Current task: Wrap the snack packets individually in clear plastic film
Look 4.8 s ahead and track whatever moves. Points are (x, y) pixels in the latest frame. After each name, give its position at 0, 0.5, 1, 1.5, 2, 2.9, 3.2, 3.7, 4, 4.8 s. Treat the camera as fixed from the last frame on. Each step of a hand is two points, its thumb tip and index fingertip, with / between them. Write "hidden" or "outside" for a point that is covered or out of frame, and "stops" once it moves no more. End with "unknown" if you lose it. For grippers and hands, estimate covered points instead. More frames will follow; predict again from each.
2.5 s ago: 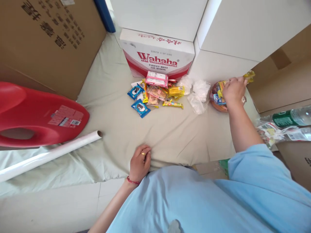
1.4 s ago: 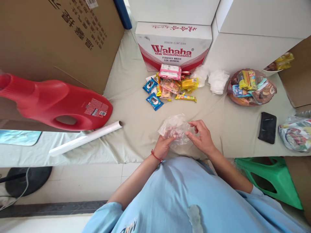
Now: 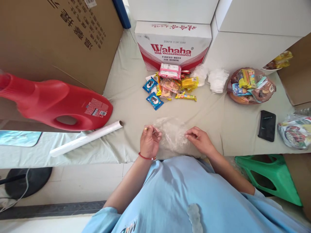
clear plastic film sheet: (173, 135) (171, 128) (177, 130) (180, 128) (176, 131) stops
pink-orange snack packet: (170, 85) (170, 85) (170, 85) (170, 85) (177, 84) (182, 126) (183, 121) (173, 128) stops
pink-orange snack packet: (166, 93) (166, 93) (166, 93) (166, 93) (166, 93) (166, 93) (166, 93) (166, 93) (171, 87) (169, 129)
left hand: (154, 124)/(152, 129) (144, 115)/(141, 112) (163, 136)/(159, 126) (163, 132)/(164, 122) (164, 135)/(163, 125) (162, 136)/(160, 126) unknown
right hand: (185, 135)/(186, 132) (192, 111)/(195, 111) (191, 130)/(194, 120) (192, 108)/(190, 103) (185, 86)/(182, 86) (185, 130)/(180, 125) (185, 127)/(182, 119) (167, 106)/(166, 98) (171, 89)/(172, 90) (178, 134)/(168, 127)

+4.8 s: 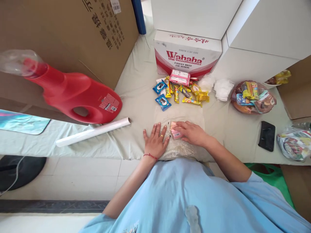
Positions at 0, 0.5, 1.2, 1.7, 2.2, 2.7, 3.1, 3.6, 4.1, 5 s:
clear plastic film sheet: (182, 133) (182, 133) (182, 133) (182, 133) (179, 132) (177, 125) (179, 125) (181, 122) (183, 129) (179, 129)
right hand: (183, 136)/(174, 128) (178, 131)/(179, 121) (179, 135)/(176, 122) (181, 134)/(176, 126) (197, 153)/(193, 154) (196, 124)/(195, 127) (194, 124)/(194, 127) (183, 112)/(183, 106) (181, 120)/(179, 121) (179, 135)/(172, 133)

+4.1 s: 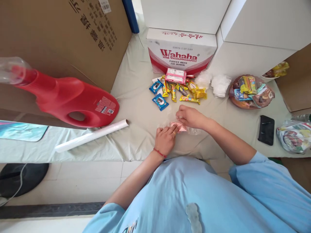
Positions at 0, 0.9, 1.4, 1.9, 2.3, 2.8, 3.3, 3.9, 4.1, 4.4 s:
clear plastic film sheet: (181, 127) (177, 129) (181, 129) (177, 130) (180, 130) (191, 126) (185, 127) (179, 126) (174, 124) (177, 125)
left hand: (174, 133)/(179, 128) (158, 124)/(157, 125) (164, 128)/(172, 118) (153, 128)/(155, 128) (163, 134)/(159, 134) (179, 131)/(185, 133) (180, 136)/(182, 129) (179, 136)/(183, 129) (177, 139)/(183, 131) (161, 137)/(165, 128)
right hand: (178, 119)/(177, 120) (178, 134)/(170, 132) (177, 136)/(171, 134) (179, 136)/(170, 133) (175, 139)/(170, 133) (185, 145)/(178, 136) (192, 126)/(190, 119) (184, 125)/(186, 127) (179, 126)/(176, 127) (179, 133)/(174, 126)

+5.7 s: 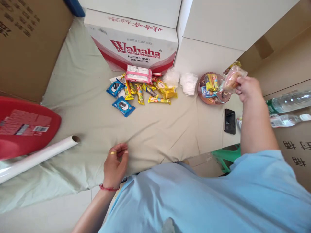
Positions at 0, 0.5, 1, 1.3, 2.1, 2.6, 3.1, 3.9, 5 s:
clear plastic film sheet: (232, 79) (227, 80) (221, 80) stops
pink-orange snack packet: (232, 80) (226, 81) (221, 81) stops
pink-orange snack packet: (232, 78) (226, 79) (220, 80) stops
clear plastic film sheet: hidden hidden hidden (189, 84) (190, 90) (183, 125) (155, 146) (162, 144) (150, 149)
folded plastic film square: hidden hidden hidden hidden (187, 94) (184, 101) stops
left hand: (127, 150)/(125, 145) (129, 160)/(134, 151) (129, 159)/(134, 151) (130, 159)/(135, 151) (129, 159)/(135, 152) (136, 149)/(138, 146) (157, 148)/(155, 139) (133, 143)/(131, 143) (142, 149)/(142, 148)

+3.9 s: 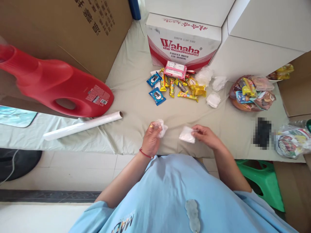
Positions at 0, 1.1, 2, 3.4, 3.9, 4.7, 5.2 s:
clear plastic film sheet: (187, 135) (174, 137) (173, 122) (175, 123) (174, 121) (174, 136) (175, 137)
left hand: (163, 127)/(159, 127) (167, 135)/(167, 134) (165, 125)/(162, 130) (156, 124)/(158, 130) (154, 125)/(157, 128) (156, 123)/(151, 126) (155, 130)/(155, 115)
right hand: (191, 132)/(193, 132) (180, 133)/(181, 133) (187, 122)/(188, 125) (198, 134)/(200, 140) (180, 132)/(179, 133) (197, 125)/(200, 127) (195, 131)/(193, 124)

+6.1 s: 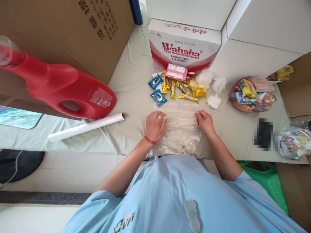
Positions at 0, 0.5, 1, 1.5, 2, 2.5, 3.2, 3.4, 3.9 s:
yellow cake packet: (199, 92) (199, 92) (199, 92) (200, 92) (183, 115) (176, 120) (177, 125) stops
left hand: (163, 116)/(163, 114) (167, 126)/(166, 116) (168, 128)/(166, 117) (169, 128)/(167, 117) (170, 128)/(167, 117) (169, 129)/(167, 117) (166, 128)/(165, 118) (161, 130)/(162, 120) (152, 147)/(161, 136)
right hand: (196, 111)/(195, 115) (201, 126)/(199, 123) (207, 139)/(209, 139) (203, 100)/(203, 89) (187, 118)/(184, 109) (181, 126)/(174, 118) (205, 111)/(201, 105) (203, 109)/(201, 104) (195, 145)/(191, 144)

